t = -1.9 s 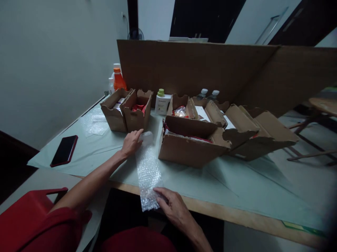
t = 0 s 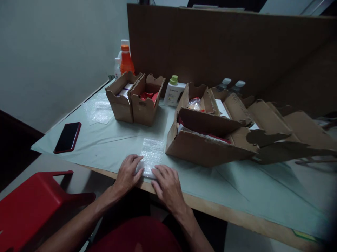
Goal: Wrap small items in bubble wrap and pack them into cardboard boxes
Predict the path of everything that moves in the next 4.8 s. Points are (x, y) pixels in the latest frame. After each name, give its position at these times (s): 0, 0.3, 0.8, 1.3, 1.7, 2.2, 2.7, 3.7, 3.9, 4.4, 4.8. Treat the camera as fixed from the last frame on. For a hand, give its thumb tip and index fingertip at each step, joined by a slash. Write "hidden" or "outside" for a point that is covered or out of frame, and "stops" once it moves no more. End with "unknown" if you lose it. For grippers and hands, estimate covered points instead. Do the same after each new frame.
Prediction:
bubble wrap strip: (151, 158) (150, 166) (151, 162) (167, 187) (319, 169) (210, 126) (213, 123) (185, 128) stops
cardboard box with white and red pouch: (206, 139) (206, 139) (206, 139) (206, 139) (213, 143) (214, 143) (213, 141) (204, 143) (212, 153) (189, 141) (170, 147)
left hand: (141, 169)/(144, 159) (140, 173)/(144, 164) (139, 165)/(137, 158) (157, 191)/(164, 174) (194, 142)/(202, 124) (197, 143)/(196, 142) (197, 141)/(194, 140) unknown
right hand: (156, 178)/(151, 171) (158, 176)/(154, 170) (156, 168)/(153, 164) (170, 191)/(166, 178) (277, 174)/(274, 165) (210, 137)/(210, 136) (218, 134)/(218, 133) (224, 159)/(220, 152) (221, 174)/(218, 166) (200, 165)/(197, 157) (187, 182)/(191, 166)

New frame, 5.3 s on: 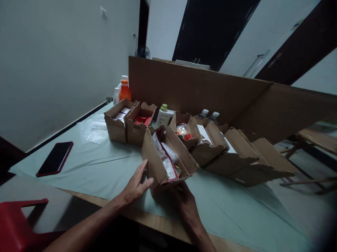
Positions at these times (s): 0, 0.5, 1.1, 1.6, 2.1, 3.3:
cardboard box with white and red pouch: (166, 158) (163, 153) (161, 136) (161, 127) stops
cardboard box with red packets: (141, 123) (141, 123) (141, 123) (141, 123) (141, 123) (169, 176)
left hand: (151, 181)/(147, 161) (147, 179)/(145, 160) (148, 153)/(147, 151) (144, 167)/(146, 164) (139, 185)/(141, 185) (143, 190)/(142, 172)
right hand: (171, 187)/(171, 182) (171, 184)/(166, 179) (167, 180)/(164, 170) (167, 180)/(162, 177) (146, 134)/(146, 123) (185, 206)/(185, 198)

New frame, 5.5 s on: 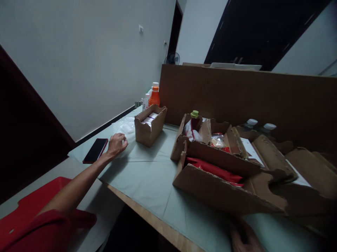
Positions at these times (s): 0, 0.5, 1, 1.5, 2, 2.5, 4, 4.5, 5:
cardboard box with red packets: (221, 180) (221, 180) (221, 180) (221, 180) (237, 188) (234, 186) stops
bubble wrap strip: (121, 130) (164, 193) (164, 199) (201, 227) (201, 227) (188, 219) (166, 196) (168, 186) (163, 192)
left hand: (125, 141)/(127, 143) (176, 207)/(177, 205) (148, 178)/(152, 173) (167, 186)/(170, 171) (193, 202)/(193, 177) (176, 216)/(186, 216) (165, 180)/(171, 171) (157, 192)/(163, 178) (154, 204)/(162, 199)
right hand: (232, 221)/(232, 216) (210, 232)/(209, 222) (185, 215)/(183, 215) (240, 231)/(244, 222) (247, 221)/(243, 216) (196, 225)/(187, 214) (170, 224)/(165, 216) (179, 219)/(176, 205) (172, 208)/(166, 206)

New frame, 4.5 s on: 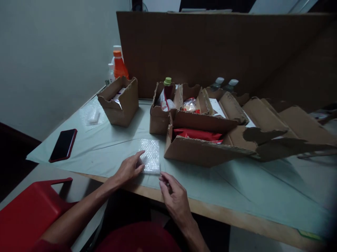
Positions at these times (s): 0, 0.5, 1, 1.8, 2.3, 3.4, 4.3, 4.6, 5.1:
cardboard box with red packets: (204, 141) (204, 141) (204, 141) (204, 141) (204, 141) (203, 143) (201, 141) (202, 143) (227, 170)
bubble wrap strip: (150, 157) (146, 163) (147, 165) (146, 174) (213, 171) (182, 139) (177, 137) stops
left hand: (141, 165)/(145, 151) (138, 175)/(145, 169) (141, 176)/(145, 168) (146, 171)/(141, 158) (155, 150)/(155, 140) (170, 162)/(170, 143) (169, 162)/(170, 144) (169, 158)/(164, 138) (189, 179)/(187, 160)
right hand: (161, 180)/(157, 171) (154, 174)/(149, 174) (154, 175)/(150, 174) (156, 177)/(153, 177) (221, 178)/(216, 174) (180, 137)/(176, 136) (219, 125)/(212, 123) (265, 168)/(262, 162) (244, 192)/(241, 191)

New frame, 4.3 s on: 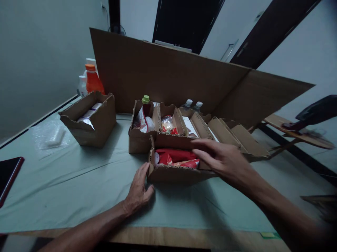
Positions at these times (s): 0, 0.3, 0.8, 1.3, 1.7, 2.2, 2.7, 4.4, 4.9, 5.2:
cardboard box with red packets: (179, 161) (180, 163) (203, 190) (98, 182) (89, 169) (100, 153) (116, 126) (115, 122) stops
cardboard box with white and purple cartons: (91, 120) (91, 120) (91, 120) (91, 120) (91, 120) (91, 120) (91, 120) (98, 176) (156, 162) (158, 161)
left hand: (149, 185)/(149, 164) (149, 182)/(143, 160) (171, 207)/(167, 185) (86, 210)/(75, 196) (88, 218)/(69, 200) (109, 204)/(91, 183) (130, 154)/(117, 141) (68, 179)/(65, 167) (130, 173)/(124, 158) (135, 173)/(127, 156)
right hand: (193, 150)/(187, 146) (231, 185)/(227, 178) (219, 212)/(216, 208) (131, 185)/(133, 164) (122, 160)/(128, 142) (126, 165)/(124, 154) (130, 166)/(126, 159) (140, 173)/(137, 160) (180, 167)/(171, 162) unknown

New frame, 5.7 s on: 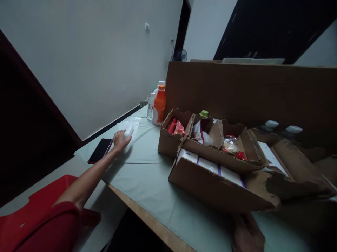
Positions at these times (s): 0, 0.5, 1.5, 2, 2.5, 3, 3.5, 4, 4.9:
bubble wrap strip: (128, 130) (128, 132) outside outside outside (200, 234) (192, 225) (191, 231) (261, 206)
left hand: (131, 140)/(130, 135) (128, 138)/(129, 140) outside/(210, 211) (172, 223)/(170, 221) (201, 247)/(201, 228) (167, 193)/(171, 184) (170, 211)/(175, 214) (163, 206)/(161, 206) (184, 160)/(189, 165)
right hand: (233, 206)/(231, 200) (244, 212)/(243, 207) outside/(219, 251) outside outside outside/(246, 250) (209, 241)/(201, 226) (219, 238)/(217, 233) (319, 237)/(297, 218)

